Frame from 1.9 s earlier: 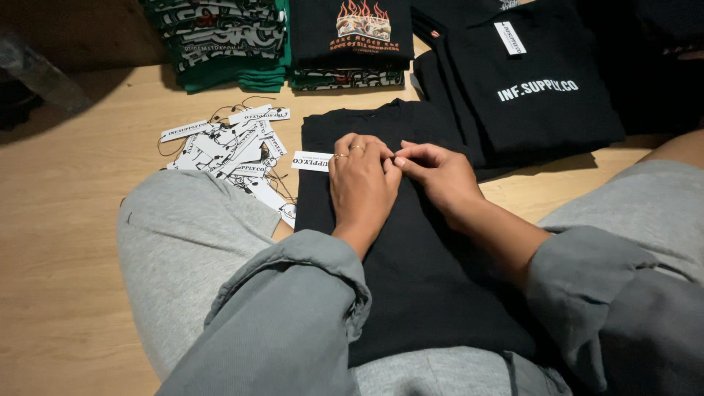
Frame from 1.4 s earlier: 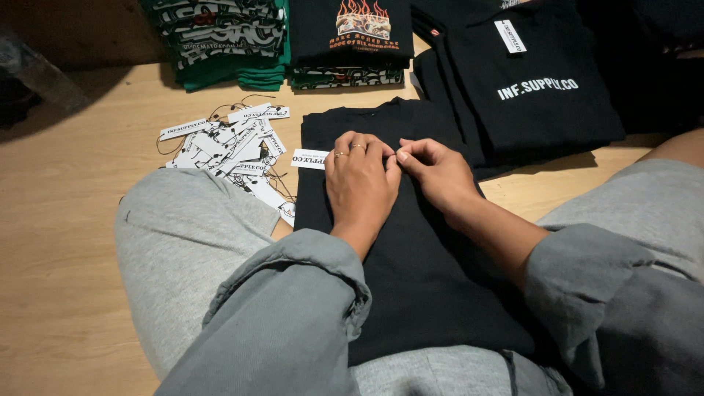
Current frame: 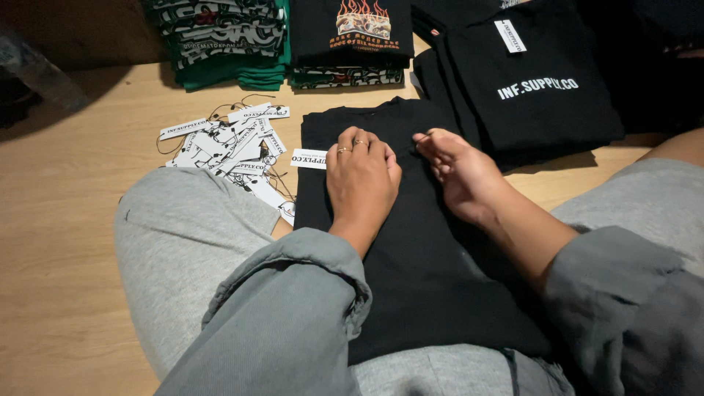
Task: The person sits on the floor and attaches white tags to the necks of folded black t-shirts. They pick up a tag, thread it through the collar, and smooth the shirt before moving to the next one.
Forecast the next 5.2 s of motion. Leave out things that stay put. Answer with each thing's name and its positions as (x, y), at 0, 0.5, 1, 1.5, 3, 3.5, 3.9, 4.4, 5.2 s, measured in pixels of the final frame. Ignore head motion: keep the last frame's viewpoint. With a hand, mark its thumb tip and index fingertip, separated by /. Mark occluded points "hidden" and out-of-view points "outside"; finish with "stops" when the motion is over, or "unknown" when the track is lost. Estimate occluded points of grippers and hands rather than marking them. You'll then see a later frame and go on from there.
white paper hang tag with black string: (318, 160) (353, 161) (357, 160) (371, 170) (396, 182) (400, 186) (404, 190) (403, 182) (400, 163)
left hand: (390, 155)/(384, 153) (397, 158)/(382, 147) (358, 156)/(342, 140) (375, 165)/(358, 146) (431, 169)/(412, 163) (400, 168)/(398, 151) (445, 213)/(405, 160) (422, 192)/(403, 159) (397, 172)/(396, 154)
right hand: (432, 136)/(427, 131) (444, 151)/(443, 148) (412, 175)/(419, 167) (417, 173)/(419, 168) (428, 176)/(431, 174) (424, 169)/(431, 176) (436, 164)/(442, 172) (435, 160)/(442, 164) (399, 187)/(408, 176)

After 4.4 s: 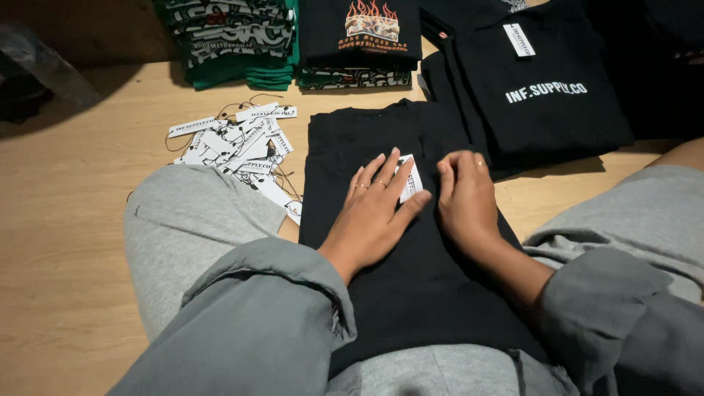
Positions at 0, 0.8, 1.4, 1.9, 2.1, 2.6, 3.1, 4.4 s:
white paper hang tag with black string: (409, 185) (407, 166) (407, 166) (402, 164) (402, 165) (402, 164) (402, 161) (395, 168)
left hand: (429, 195)/(409, 162) (404, 174)/(403, 157) (404, 174)/(402, 158) (390, 166)/(398, 154) (390, 167)/(398, 155) (391, 164)/(397, 154) (384, 161)/(396, 152) (380, 162)/(394, 154)
right hand: (442, 163)/(448, 167) (406, 190)/(415, 178) (399, 200)/(408, 172) (398, 191)/(413, 187) (399, 192)/(420, 186) (424, 165)/(423, 161) (414, 141)/(426, 138) (397, 187)/(412, 179)

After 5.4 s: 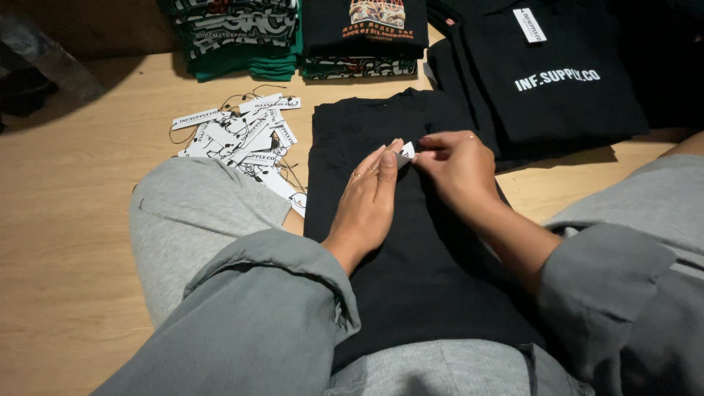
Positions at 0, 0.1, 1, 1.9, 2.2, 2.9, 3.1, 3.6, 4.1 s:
right hand: (415, 156)/(416, 142) (413, 159)/(415, 155) (400, 177)/(424, 178) (413, 162)/(431, 182) (409, 167)/(431, 170) (401, 173)/(428, 161) (404, 176)/(413, 159) (401, 177)/(418, 160) (403, 184)/(412, 184)

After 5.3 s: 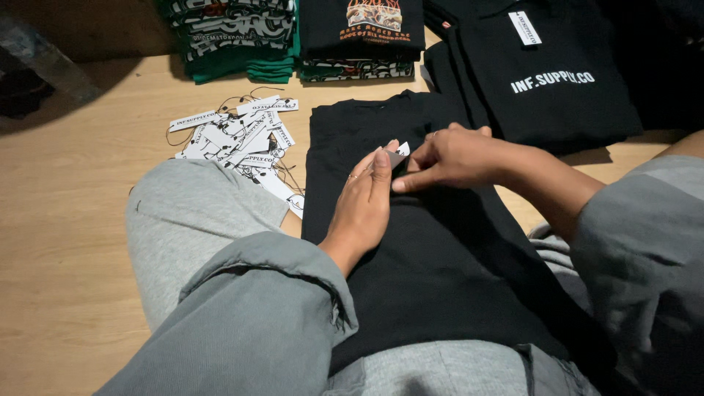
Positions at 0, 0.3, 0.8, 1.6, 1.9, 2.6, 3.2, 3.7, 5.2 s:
white paper hang tag with black string: (397, 156) (397, 155) (397, 155) (405, 157) (408, 177) stops
left hand: (380, 150)/(398, 144) (379, 150)/(397, 146) (379, 147)/(397, 140) (405, 155)/(400, 143) (405, 168)/(398, 146) (406, 165)/(395, 146) (404, 162)/(396, 145) (393, 172)/(396, 146) (422, 188)/(409, 158)
right hand: (396, 187)/(415, 190) (400, 182)/(416, 187) (403, 184)/(426, 143) (409, 179)/(417, 163) (410, 181)/(419, 167) (408, 180)/(414, 175) (409, 177)/(413, 186) (428, 173)/(419, 163) (433, 184)/(420, 176)

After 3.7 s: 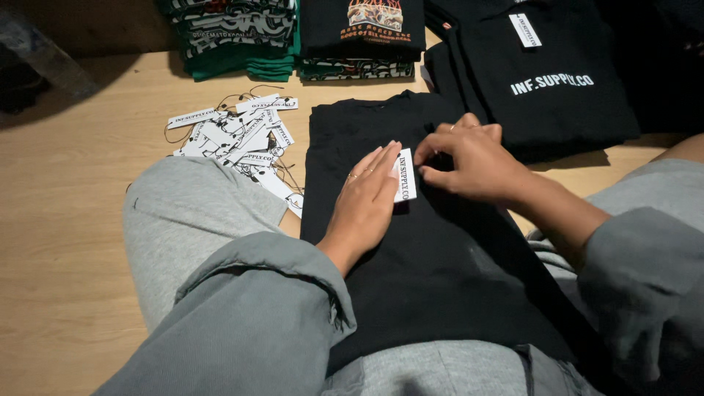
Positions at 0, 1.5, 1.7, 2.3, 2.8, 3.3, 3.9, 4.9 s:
left hand: (393, 173)/(396, 146) (421, 189)/(408, 159) (419, 189)/(407, 160) (416, 177)/(407, 154) (415, 180)/(406, 155) (416, 181)/(406, 155) (431, 196)/(406, 159) (370, 161)/(362, 139)
right hand: (427, 174)/(418, 164) (432, 185)/(419, 177) (432, 185)/(416, 172) (430, 188)/(410, 170) (429, 192)/(412, 170) (426, 190)/(410, 166) (430, 188)/(412, 168) (448, 171)/(454, 146)

